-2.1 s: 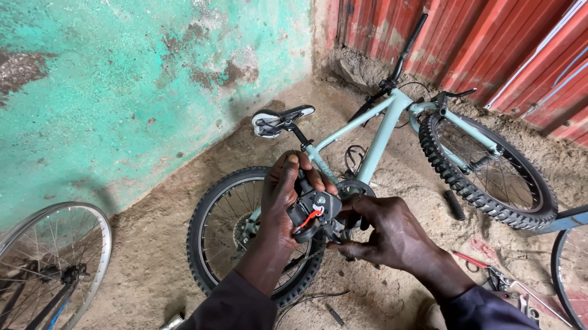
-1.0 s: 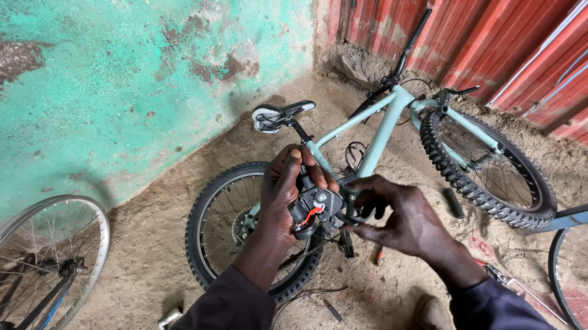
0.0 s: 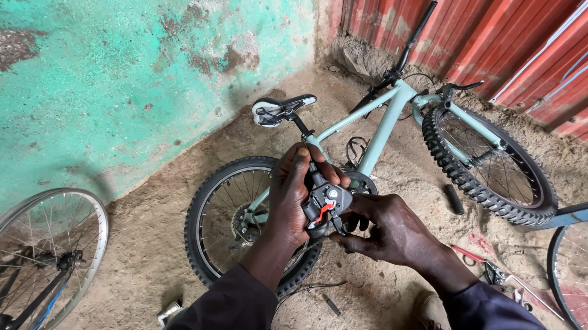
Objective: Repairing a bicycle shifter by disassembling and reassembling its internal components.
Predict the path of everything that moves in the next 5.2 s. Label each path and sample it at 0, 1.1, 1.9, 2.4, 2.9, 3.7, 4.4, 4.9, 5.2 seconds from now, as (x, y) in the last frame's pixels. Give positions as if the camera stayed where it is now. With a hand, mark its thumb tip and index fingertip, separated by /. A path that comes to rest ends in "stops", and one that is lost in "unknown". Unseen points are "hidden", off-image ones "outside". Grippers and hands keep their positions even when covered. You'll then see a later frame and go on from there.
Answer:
black bicycle shifter with orange indicator: (326, 205) (348, 190) (351, 193) (337, 204) (327, 202) (326, 183) (334, 170) (334, 170) (349, 163)
left hand: (304, 151)/(319, 163) (345, 181)/(352, 168) (338, 169)/(345, 164) (328, 170)/(360, 169) (312, 165)/(345, 178) (293, 152)/(320, 156) (345, 179)/(330, 146) (343, 183)/(321, 150) (338, 172)/(336, 143)
right hand: (340, 240)/(344, 221) (370, 184)/(359, 172) (369, 178)/(359, 175) (354, 189)/(342, 186) (343, 196)/(349, 197) (340, 201)/(346, 176) (360, 182)/(362, 177) (353, 186)/(357, 177) (360, 183)/(373, 171)

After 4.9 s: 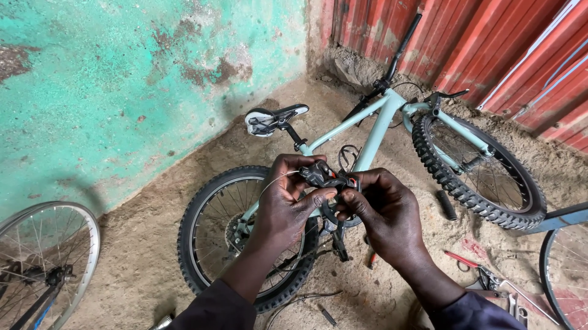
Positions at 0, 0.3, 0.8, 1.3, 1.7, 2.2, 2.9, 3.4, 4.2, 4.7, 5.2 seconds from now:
black bicycle shifter with orange indicator: (323, 178) (338, 171) (313, 184) (315, 187) (320, 190) (322, 191) (335, 185) (344, 189) (343, 195) (340, 195) (335, 197)
left hand: (332, 191)/(310, 159) (327, 180)/(324, 152) (297, 174)/(305, 176) (320, 199)/(311, 172) (333, 213)/(315, 176) (335, 209)/(308, 177) (322, 187)/(330, 165) (342, 200)/(347, 174) (318, 187)/(342, 167) (310, 181)/(336, 159) (311, 177)/(340, 158)
right hand: (342, 194)/(346, 185) (348, 191)/(361, 178) (338, 213)/(343, 213) (345, 214)/(342, 188) (342, 223)/(339, 193) (353, 205)/(346, 191) (366, 187)/(355, 178) (353, 203)/(353, 174) (366, 192)/(354, 175) (369, 185)/(347, 183) (365, 189)/(346, 185)

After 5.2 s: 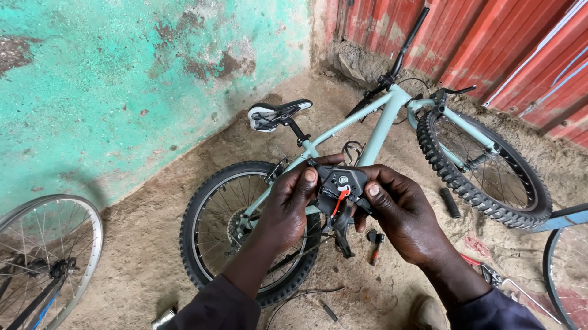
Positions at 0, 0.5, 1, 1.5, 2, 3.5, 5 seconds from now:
black bicycle shifter with orange indicator: (340, 192) (338, 193) (352, 191) (353, 186) (341, 182) (335, 177) (364, 222)
left hand: (317, 171)/(346, 153) (314, 171)/(341, 157) (321, 170)/(322, 193) (322, 169)/(320, 196) (313, 170)/(326, 187) (307, 165)/(333, 151) (364, 200)/(369, 207)
right hand: (371, 184)/(352, 181) (369, 185)/(353, 177) (364, 186)/(348, 194) (370, 189)/(361, 195) (367, 184)/(355, 191) (343, 196)/(351, 178) (405, 237)/(396, 228)

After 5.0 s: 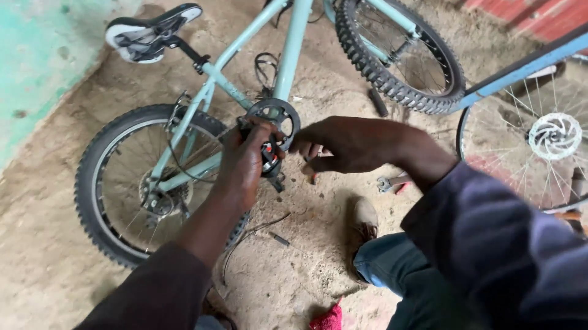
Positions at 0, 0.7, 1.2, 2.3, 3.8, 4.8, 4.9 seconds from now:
black bicycle shifter with orange indicator: (267, 154) (254, 206) (234, 193) (194, 178) (115, 192) (124, 195) (128, 192)
small dark-handled screwdriver: (281, 240) (281, 240) (281, 240) (253, 133) (175, 178) (163, 177) (162, 176)
left hand: (261, 127)/(269, 134) (245, 177)/(249, 177) (252, 174)/(261, 183) (173, 157)/(190, 153) (69, 147)/(136, 162) (79, 155)/(145, 162) (87, 153)/(145, 160)
right hand: (311, 163)/(304, 152) (283, 176)/(278, 176) (314, 225)/(309, 227) (266, 146)/(272, 137) (213, 197)/(190, 182) (208, 202)/(177, 177) (206, 204)/(175, 178)

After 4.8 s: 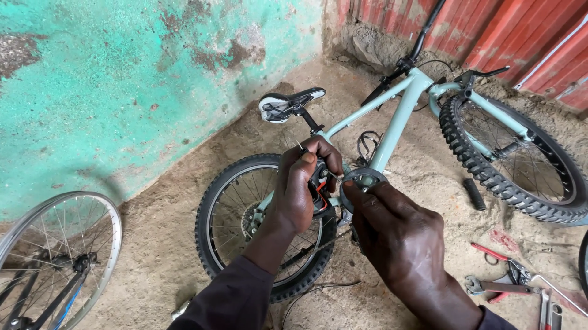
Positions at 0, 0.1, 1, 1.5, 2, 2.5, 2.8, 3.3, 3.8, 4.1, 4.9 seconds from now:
black bicycle shifter with orange indicator: (319, 188) (320, 187) (322, 188) (313, 187) (315, 190) (322, 193) (328, 190) (328, 188) (324, 192) (325, 194) (332, 208)
small dark-handled screwdriver: (344, 183) (343, 183) (339, 183) (346, 188) (344, 188) (342, 186) (341, 183) (338, 179) (338, 175) (338, 176) (370, 179)
left hand: (313, 157)/(332, 172) (313, 157)/(332, 171) (311, 160)/(331, 174) (306, 157)/(328, 173) (312, 159)/(330, 181) (321, 164)/(335, 180) (325, 166)/(336, 180) (322, 164)/(332, 176) (318, 166)/(330, 169) (328, 172)/(332, 169) (343, 186)/(357, 171)
right hand: (360, 211)/(350, 186) (358, 212)/(348, 187) (351, 211)/(341, 183) (367, 214)/(350, 193) (364, 212)/(348, 196) (357, 210)/(342, 193) (356, 205)/(343, 184) (348, 217)/(338, 177) (352, 205)/(340, 181) (354, 206)/(344, 180) (348, 189)/(345, 181)

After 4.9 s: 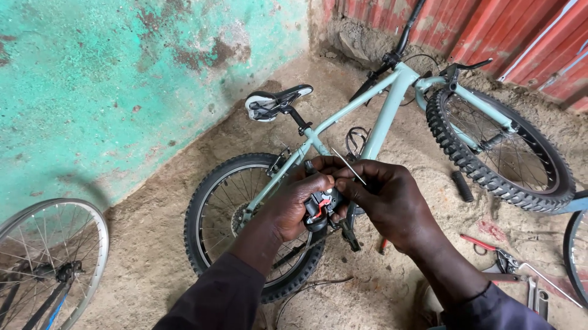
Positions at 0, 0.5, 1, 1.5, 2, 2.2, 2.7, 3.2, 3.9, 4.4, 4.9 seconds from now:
black bicycle shifter with orange indicator: (320, 205) (329, 201) (330, 205) (329, 209) (321, 197) (321, 196) (311, 203) (306, 201) (319, 195) (319, 188) (303, 190)
small dark-handled screwdriver: (356, 175) (360, 169) (400, 229) (375, 258) (358, 271) stops
left hand: (331, 183)/(344, 168) (333, 177)/(347, 173) (336, 177)/(350, 180) (334, 183)/(349, 187) (313, 165)/(329, 181) (310, 164)/(327, 180) (308, 162)/(324, 183) (294, 158)/(312, 179) (303, 159)/(329, 168) (298, 158)/(319, 172) (273, 159)/(304, 183)
right hand: (335, 186)/(331, 178) (349, 190)/(345, 185) (393, 228)/(391, 235) (370, 254)/(371, 260) (399, 186)/(396, 189) (354, 169)/(347, 166) (322, 195)/(335, 173) (318, 189)/(328, 172) (329, 189)/(328, 181) (313, 202)/(336, 182) (301, 211)/(310, 183)

